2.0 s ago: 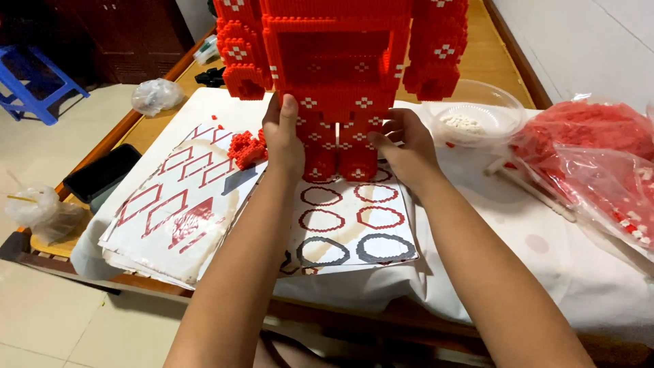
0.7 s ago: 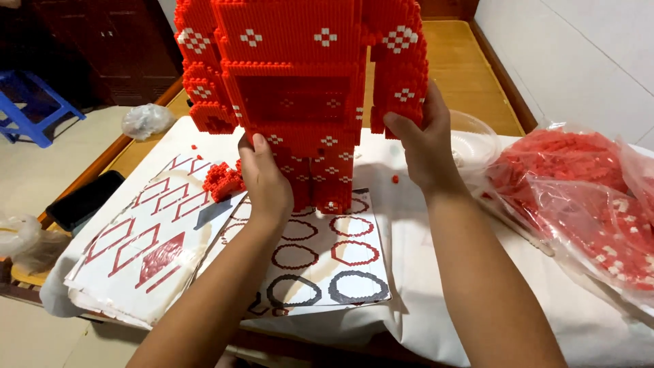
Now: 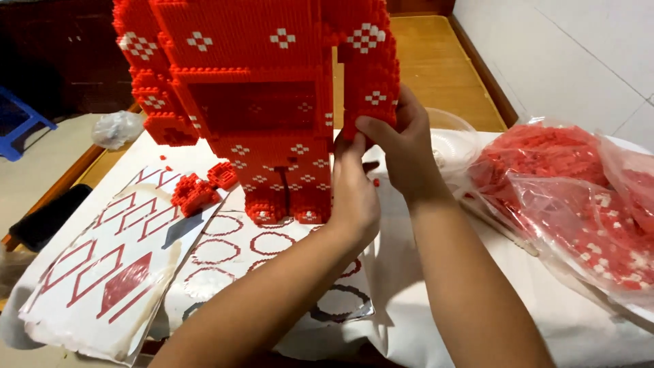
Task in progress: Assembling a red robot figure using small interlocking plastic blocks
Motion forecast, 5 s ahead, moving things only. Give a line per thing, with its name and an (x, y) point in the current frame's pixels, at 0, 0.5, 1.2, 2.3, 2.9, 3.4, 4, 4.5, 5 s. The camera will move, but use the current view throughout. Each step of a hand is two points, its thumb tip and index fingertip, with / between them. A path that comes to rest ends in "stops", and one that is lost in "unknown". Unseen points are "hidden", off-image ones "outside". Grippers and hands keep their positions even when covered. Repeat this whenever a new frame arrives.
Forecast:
small oblong red block assembly: (353, 133) (355, 128) (355, 127) (354, 169) (304, 236) (321, 268) (289, 287) (297, 303) (296, 300)
left hand: (360, 134)/(365, 119) (355, 136)/(367, 121) (356, 132)/(375, 118) (347, 173)/(362, 164) (278, 244)/(332, 231) (301, 295)/(337, 257) (280, 299)/(305, 265) (284, 309)/(306, 271) (281, 306)/(302, 262)
right hand: (358, 121)/(369, 91) (360, 124)/(372, 101) (363, 119)/(375, 105) (390, 106)/(373, 92) (483, 102)/(450, 97) (316, 290)/(325, 237) (283, 310)/(277, 260) (292, 334)/(280, 271) (286, 336)/(291, 265)

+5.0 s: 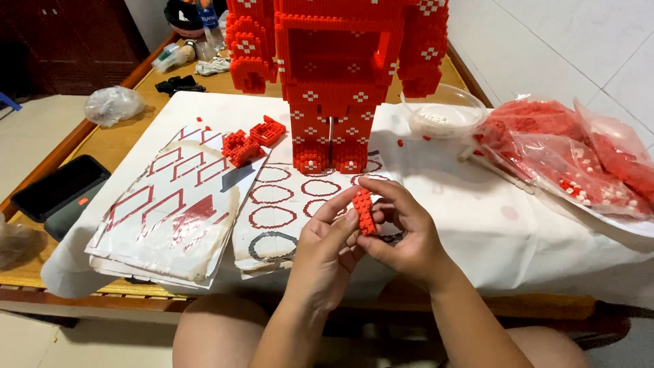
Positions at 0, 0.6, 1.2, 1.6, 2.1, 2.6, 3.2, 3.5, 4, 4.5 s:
small oblong red block assembly: (365, 212) (393, 124) (391, 102) (392, 90) (393, 82) (398, 79) (398, 80) (396, 80) (398, 80) (401, 125)
left hand: (357, 213)/(360, 189) (381, 119)/(399, 127) (381, 98)/(394, 102) (386, 92)/(390, 97) (384, 81)/(385, 87) (391, 76)/(392, 85) (391, 76)/(392, 87) (388, 80)/(389, 87) (390, 81)/(389, 87) (406, 136)/(396, 136)
right hand: (359, 238)/(361, 183) (440, 161)/(430, 154) (426, 161)/(419, 159) (426, 160)/(418, 160) (427, 161)/(419, 160) (427, 161)/(419, 161) (428, 162)/(419, 161) (428, 162)/(419, 161) (429, 161)/(419, 161) (427, 163)/(423, 165)

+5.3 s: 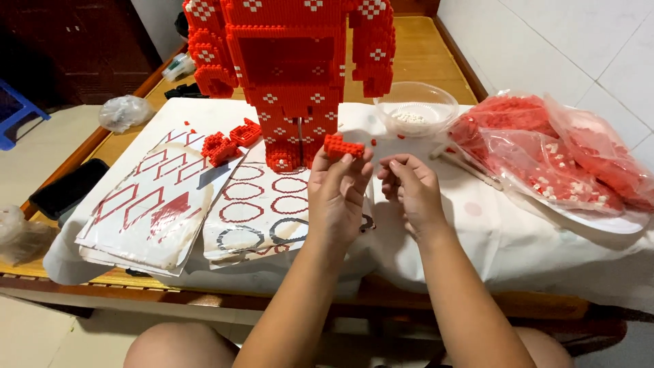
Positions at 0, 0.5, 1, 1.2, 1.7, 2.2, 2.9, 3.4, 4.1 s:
small oblong red block assembly: (344, 146) (353, 127) (335, 158) (316, 200) (270, 214) (262, 212) (107, 224) (121, 209) (137, 203)
left hand: (350, 156)/(341, 142) (342, 131)/(355, 130) (328, 165)/(334, 150) (309, 208)/(310, 186) (264, 224)/(256, 200) (254, 221)/(249, 199) (104, 237)/(84, 222) (110, 221)/(105, 205) (123, 214)/(123, 199)
right hand: (391, 162)/(383, 163) (391, 162)/(385, 163) (393, 163)/(387, 163) (394, 164)/(387, 164) (420, 144)/(417, 136) (374, 161)/(376, 153) (222, 198)/(224, 185) (200, 136)/(196, 134) (210, 141)/(205, 138)

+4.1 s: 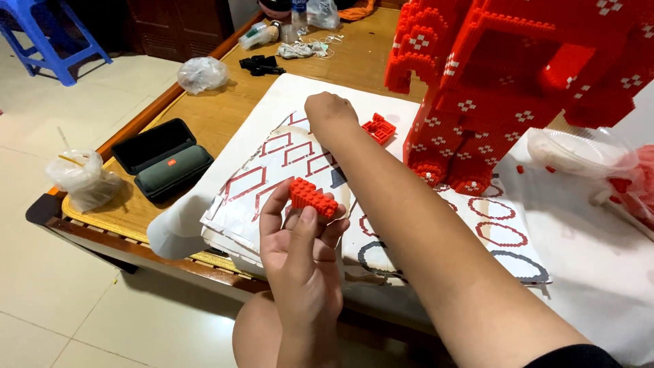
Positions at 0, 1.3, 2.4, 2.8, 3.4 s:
small oblong red block assembly: (314, 198) (543, 278) (514, 221) (490, 234) (491, 234)
tiny red brick: hidden (633, 317) (562, 230) (535, 240) (535, 245)
left hand: (307, 211)/(290, 188) (553, 297)/(509, 238) (525, 239)/(507, 210) (505, 249)/(479, 219) (498, 251)/(480, 224)
right hand: (327, 127)/(320, 123) (611, 319)/(636, 318) (555, 233)/(563, 230) (522, 243)/(538, 238) (526, 249)/(540, 247)

